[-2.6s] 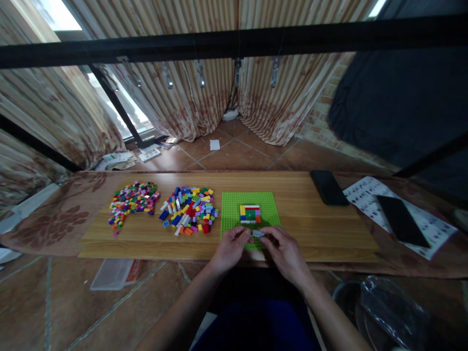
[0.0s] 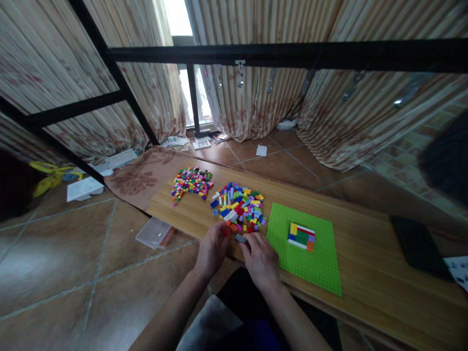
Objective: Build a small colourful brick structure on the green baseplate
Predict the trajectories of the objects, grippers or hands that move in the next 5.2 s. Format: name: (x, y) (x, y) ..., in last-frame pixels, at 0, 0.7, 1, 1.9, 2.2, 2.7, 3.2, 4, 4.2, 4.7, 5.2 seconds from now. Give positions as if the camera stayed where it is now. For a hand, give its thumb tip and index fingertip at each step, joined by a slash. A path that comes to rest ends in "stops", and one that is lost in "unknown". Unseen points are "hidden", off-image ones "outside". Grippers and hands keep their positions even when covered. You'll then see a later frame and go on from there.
small orange brick: (228, 225) hidden hidden (236, 227) (275, 241) (295, 236) stops
left hand: (227, 237)/(228, 224) (231, 237)/(230, 220) (231, 237)/(231, 219) (229, 234)/(228, 218) (230, 233)/(228, 218) (252, 235)/(254, 221) (279, 246)/(285, 232) (291, 248)/(297, 230) (290, 248)/(296, 230) (288, 249)/(290, 226) (289, 253)/(290, 227)
right hand: (244, 243)/(242, 240) (242, 241)/(244, 243) (241, 240)/(243, 236) (238, 229)/(236, 230) (273, 243)/(273, 239) (291, 236)/(295, 239) (308, 247)/(308, 241) (300, 243)/(298, 236) (300, 244)/(297, 236) (299, 243)/(294, 237) (297, 245)/(293, 238)

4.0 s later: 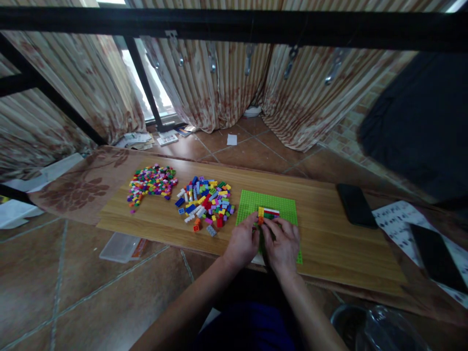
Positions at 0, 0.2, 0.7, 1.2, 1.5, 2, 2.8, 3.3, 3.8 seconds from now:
left hand: (257, 233)/(262, 214) (257, 233)/(260, 215) (256, 234)/(255, 212) (256, 237)/(256, 213) (257, 237)/(255, 214) (252, 238)/(261, 215) (253, 243)/(259, 217) (258, 233)/(260, 219) (261, 233)/(261, 218)
right hand: (265, 226)/(264, 220) (265, 227)/(263, 220) (264, 226)/(260, 221) (263, 228)/(259, 222) (264, 228)/(259, 223) (287, 237)/(283, 225) (279, 228)/(277, 219) (281, 229)/(278, 221) (283, 219)/(278, 218)

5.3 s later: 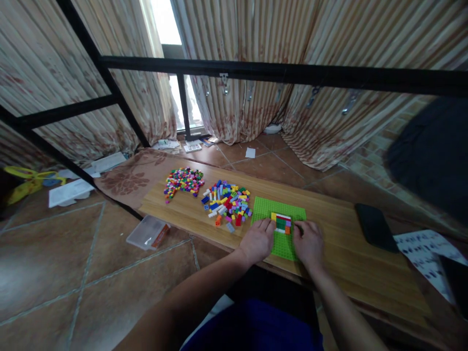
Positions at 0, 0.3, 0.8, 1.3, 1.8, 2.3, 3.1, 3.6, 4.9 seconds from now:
small dark blue brick: hidden hidden hidden hidden (252, 204) (281, 226) (259, 245) (260, 246) hidden
lime green and pink brick piece: hidden hidden hidden hidden hidden (286, 228) (265, 246) (272, 249) hidden
left hand: (274, 236)/(276, 224) (274, 236)/(277, 223) (274, 240)/(276, 233) (272, 241)/(277, 235) (274, 241)/(278, 229) (262, 228)/(266, 223) (264, 251)/(263, 249) (266, 252)/(262, 250) (212, 220)/(215, 212)
right hand: (296, 227)/(293, 225) (297, 227)/(294, 224) (259, 215)/(256, 212) (250, 215)/(249, 212) (252, 209)/(254, 204) (279, 232)/(285, 226) (265, 252)/(262, 245) (275, 248)/(270, 248) (238, 219)/(237, 217)

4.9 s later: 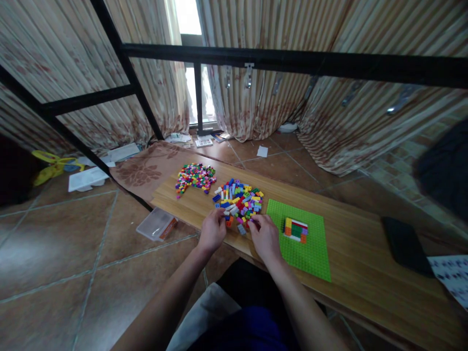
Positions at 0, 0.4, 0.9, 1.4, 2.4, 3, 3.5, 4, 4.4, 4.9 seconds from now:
small orange brick: (228, 223) (229, 223) (234, 223) (270, 245) (251, 229) stops
small light blue brick: hidden hidden hidden hidden hidden (216, 207) (226, 214) (284, 245) (308, 240) (296, 230)
left hand: (223, 219)/(227, 211) (231, 228)/(230, 214) (237, 227)/(232, 217) (273, 248)/(268, 239) (232, 221)/(233, 215) (218, 211)/(219, 204) (229, 218)/(227, 215) (286, 252)/(286, 247) (280, 248)/(281, 234) (282, 245)/(287, 227)
right hand: (251, 221)/(249, 219) (255, 230)/(251, 224) (251, 237)/(250, 227) (271, 252)/(267, 243) (255, 233)/(252, 226) (252, 230)/(251, 224) (257, 240)/(253, 230) (285, 251)/(282, 243) (309, 243)/(305, 236) (297, 233)/(291, 227)

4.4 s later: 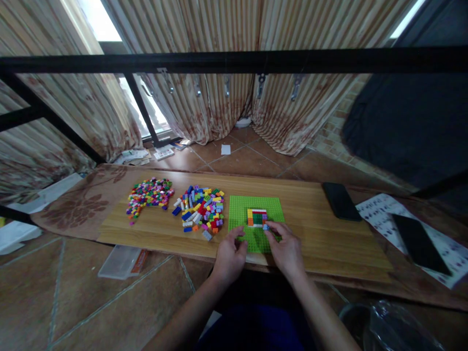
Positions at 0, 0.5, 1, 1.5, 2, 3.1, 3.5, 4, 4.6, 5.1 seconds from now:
small light blue brick: (265, 227) (256, 221) (256, 221) (255, 221) hidden (256, 223) stops
small orange brick: (195, 228) (195, 228) (195, 228) (195, 228) (195, 228) (195, 228) (195, 228) (195, 228) (197, 238) (252, 257)
left hand: (245, 243)/(245, 229) (247, 239)/(248, 221) (248, 240)/(252, 221) (250, 244)/(256, 221) (252, 237)/(256, 222) (243, 246)/(247, 225) (241, 252)/(246, 232) (187, 241)/(189, 233) (201, 236)/(201, 235) (256, 259)/(255, 261)
right hand: (267, 230)/(264, 224) (257, 223)/(252, 219) (259, 224)/(259, 223) (260, 224)/(258, 223) (261, 227)/(257, 222) (272, 238)/(269, 230) (270, 243)/(270, 234) (270, 243)/(271, 234) (271, 242)/(270, 232) (255, 264)/(246, 252)

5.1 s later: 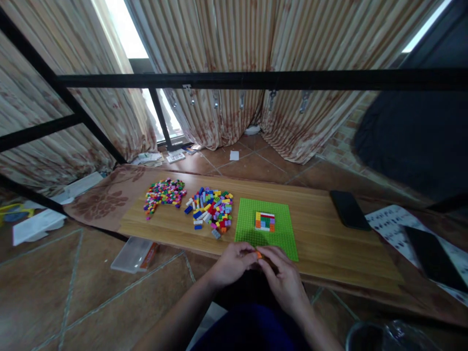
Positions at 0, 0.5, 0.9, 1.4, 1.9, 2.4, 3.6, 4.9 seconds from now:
grey brick: (216, 234) (216, 234) (216, 234) (216, 234) (216, 235) (234, 237) (273, 224) (272, 224)
small orange brick: (259, 254) (275, 232) (269, 236) hidden hidden hidden (202, 226) (202, 226)
left hand: (263, 256)/(261, 259) (260, 243)/(262, 241) (254, 246)/(256, 242) (226, 245)/(228, 242) (204, 232)/(207, 229) (203, 228)/(206, 224) (265, 240)/(269, 223) (248, 255)/(253, 238)
right hand: (261, 261)/(254, 250) (277, 235)/(274, 232) (271, 238)/(268, 236) (240, 249)/(237, 243) (218, 241)/(218, 236) (239, 241)/(237, 237) (277, 223)/(274, 225) (293, 231)/(290, 230)

